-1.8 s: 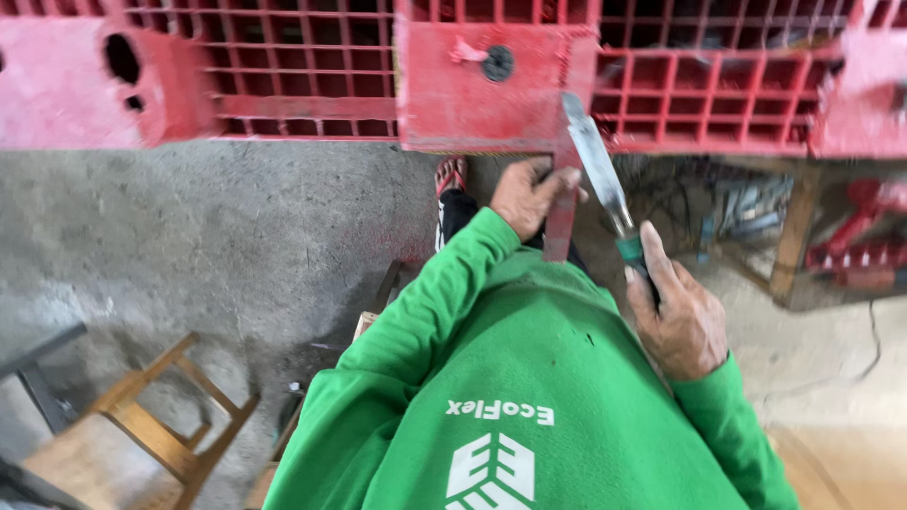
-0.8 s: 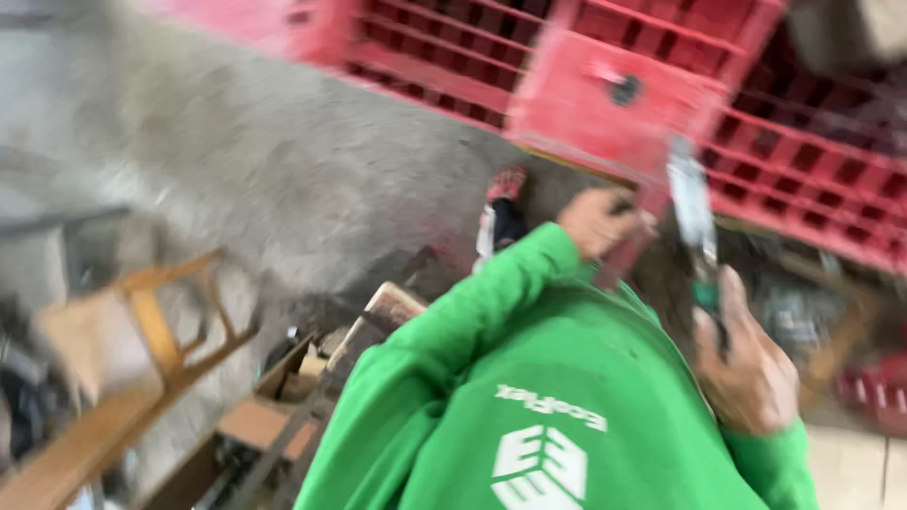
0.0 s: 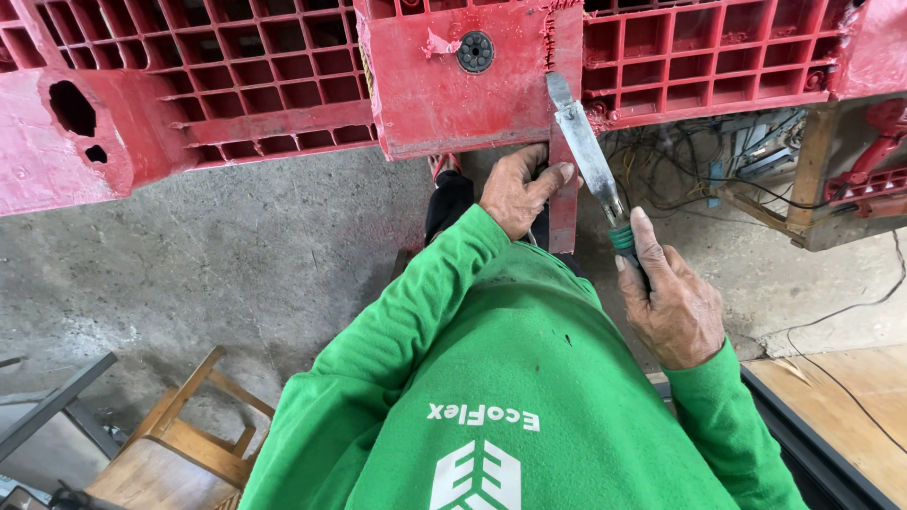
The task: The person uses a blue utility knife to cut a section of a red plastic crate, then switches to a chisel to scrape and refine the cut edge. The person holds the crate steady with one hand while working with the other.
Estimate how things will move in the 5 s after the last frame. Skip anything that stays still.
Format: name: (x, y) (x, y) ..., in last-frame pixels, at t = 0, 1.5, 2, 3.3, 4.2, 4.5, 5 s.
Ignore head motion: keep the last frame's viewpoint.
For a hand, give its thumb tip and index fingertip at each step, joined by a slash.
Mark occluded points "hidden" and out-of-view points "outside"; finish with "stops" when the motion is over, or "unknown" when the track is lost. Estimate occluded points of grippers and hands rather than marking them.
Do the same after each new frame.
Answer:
left hand: (567, 169)/(572, 164) (563, 194)/(550, 185) (557, 174)/(572, 175) (501, 147)/(562, 185) (503, 146)/(562, 178) (548, 171)/(567, 179) (545, 172)/(563, 182)

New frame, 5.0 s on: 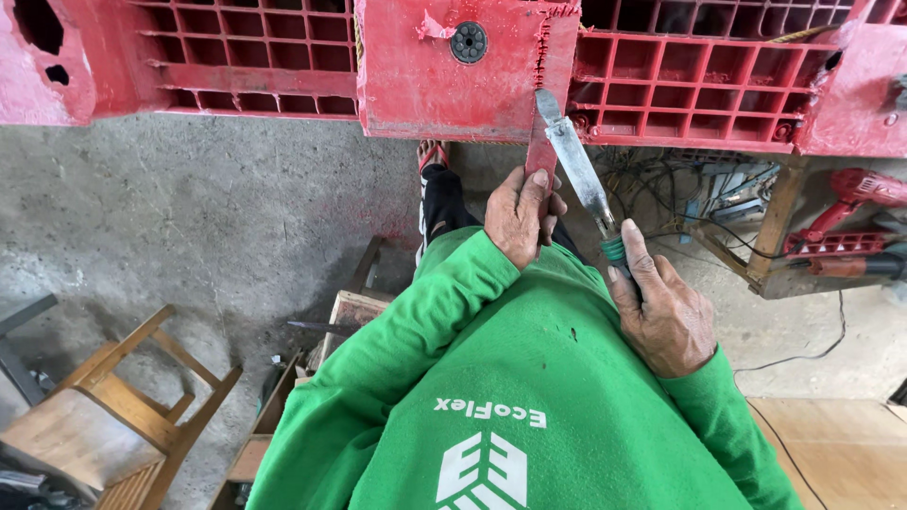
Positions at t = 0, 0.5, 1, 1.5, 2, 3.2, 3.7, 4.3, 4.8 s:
left hand: (540, 173)/(556, 186) (536, 174)/(552, 186) (548, 175)/(560, 183) (558, 175)/(550, 191) (557, 174)/(552, 188) (557, 174)/(550, 187) (559, 176)/(551, 188) (552, 171)/(551, 180) (557, 176)/(552, 180)
right hand: (611, 279)/(629, 222) (617, 276)/(633, 217) (612, 281)/(633, 225) (618, 288)/(641, 239) (612, 293)/(633, 245) (609, 290)/(631, 234) (609, 289)/(631, 234) (618, 292)/(635, 245) (613, 290)/(637, 238)

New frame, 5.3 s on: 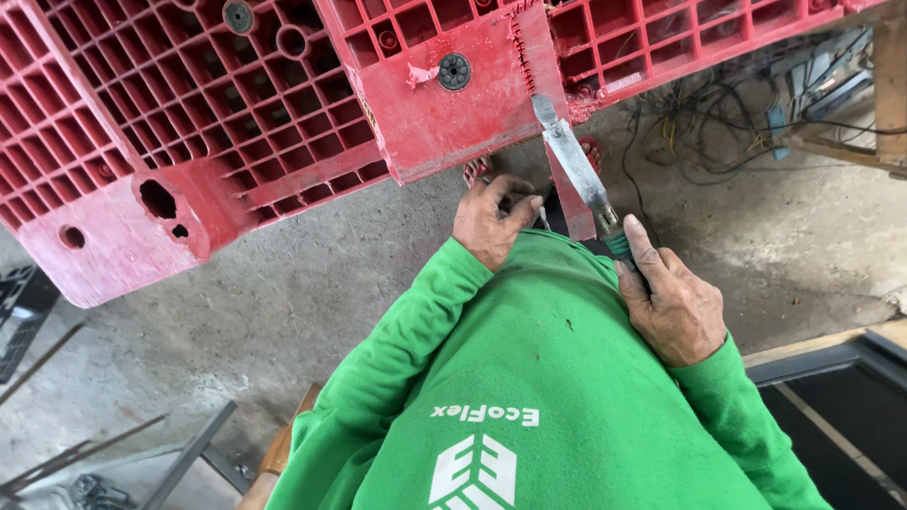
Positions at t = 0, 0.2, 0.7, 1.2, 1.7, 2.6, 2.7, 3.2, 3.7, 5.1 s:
left hand: (537, 206)/(527, 195) (550, 211)/(544, 198) (571, 210)/(572, 205) (550, 187)/(563, 185) (534, 187)/(550, 188) (536, 184)/(551, 185) (536, 183)/(551, 183) (542, 180)/(557, 183) (545, 185)/(560, 187) (541, 192)/(551, 200)
right hand: (617, 273)/(630, 220) (618, 271)/(631, 218) (618, 274)/(628, 219) (624, 262)/(622, 205) (634, 254)/(622, 198) (632, 266)/(629, 205) (627, 266)/(625, 205) (618, 274)/(622, 211) (621, 275)/(622, 214) (630, 283)/(631, 228)

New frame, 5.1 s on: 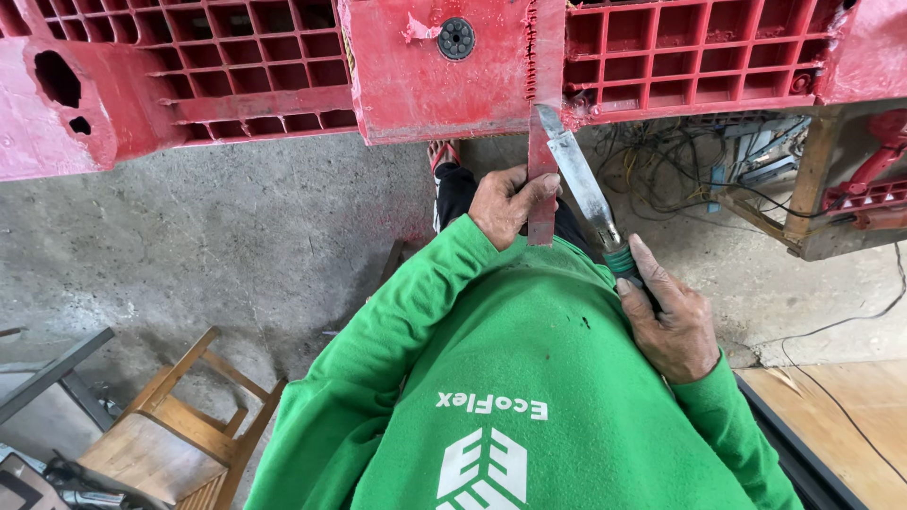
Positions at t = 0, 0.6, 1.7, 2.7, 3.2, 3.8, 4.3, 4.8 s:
left hand: (552, 181)/(556, 191) (563, 190)/(567, 188) (505, 176)/(498, 162) (547, 179)/(563, 181) (453, 130)/(561, 163) (459, 128)/(561, 163) (458, 135)/(559, 164) (448, 142)/(547, 163)
right hand: (620, 288)/(635, 237) (606, 290)/(629, 237) (606, 291)/(629, 236) (603, 288)/(623, 230) (610, 286)/(628, 237) (602, 286)/(623, 235) (603, 291)/(623, 235) (614, 281)/(629, 225)

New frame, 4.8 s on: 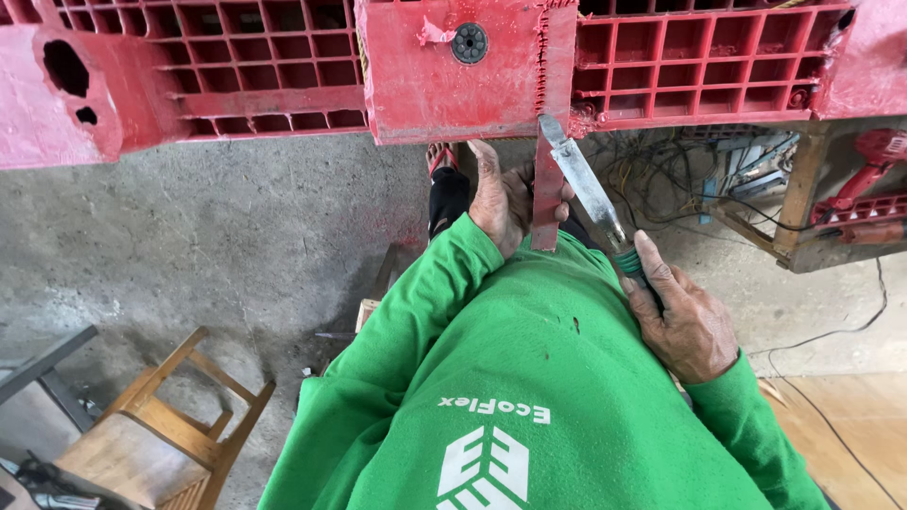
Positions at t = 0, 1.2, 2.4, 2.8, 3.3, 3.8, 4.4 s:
left hand: (466, 148)/(562, 172) (547, 178)/(560, 173) (561, 205)/(571, 196) (560, 203)/(571, 194) stops
right hand: (626, 291)/(643, 236) (638, 293)/(650, 243) (624, 307)/(642, 252) (623, 303)/(640, 248) (630, 304)/(646, 257) (629, 304)/(644, 248) (627, 303)/(642, 247)

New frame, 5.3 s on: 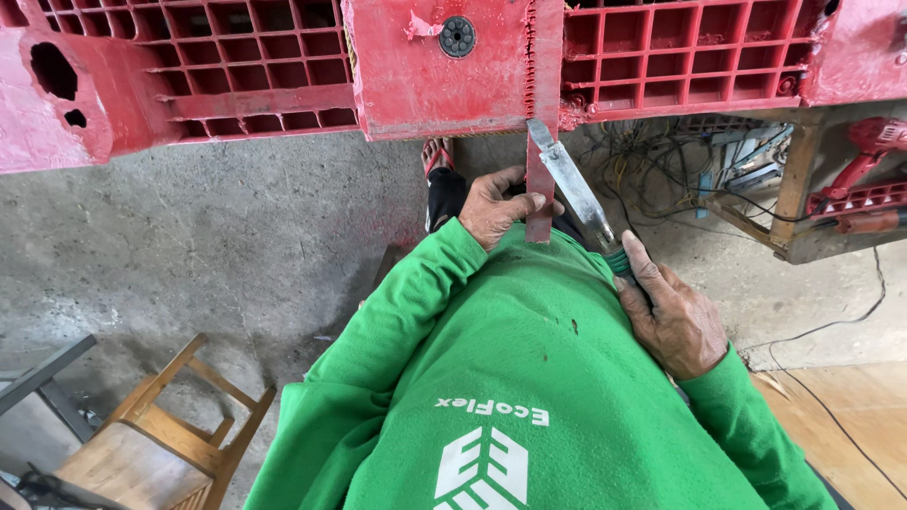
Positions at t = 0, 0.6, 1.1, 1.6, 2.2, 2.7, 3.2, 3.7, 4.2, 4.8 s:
green-handled soldering iron with flat metal tip: (602, 231) (612, 227) (610, 239) (608, 238) (602, 244) (601, 245) (603, 242) (603, 241) (657, 237) (766, 163)
left hand: (539, 199)/(548, 176) (540, 195)/(547, 179) (541, 194)/(549, 176) (541, 196)/(549, 181) (544, 205)/(548, 198) (546, 208)/(549, 203) (547, 207)/(544, 209) (548, 206)/(542, 208) (520, 177)/(521, 169) (617, 117)/(616, 108)
right hand: (618, 288)/(629, 232) (632, 279)/(640, 229) (628, 291)/(640, 242) (623, 298)/(635, 240) (613, 308)/(631, 249) (611, 308)/(629, 250) (613, 306)/(630, 248) (613, 305)/(630, 248) (649, 322)/(648, 277) (718, 236)/(719, 198)

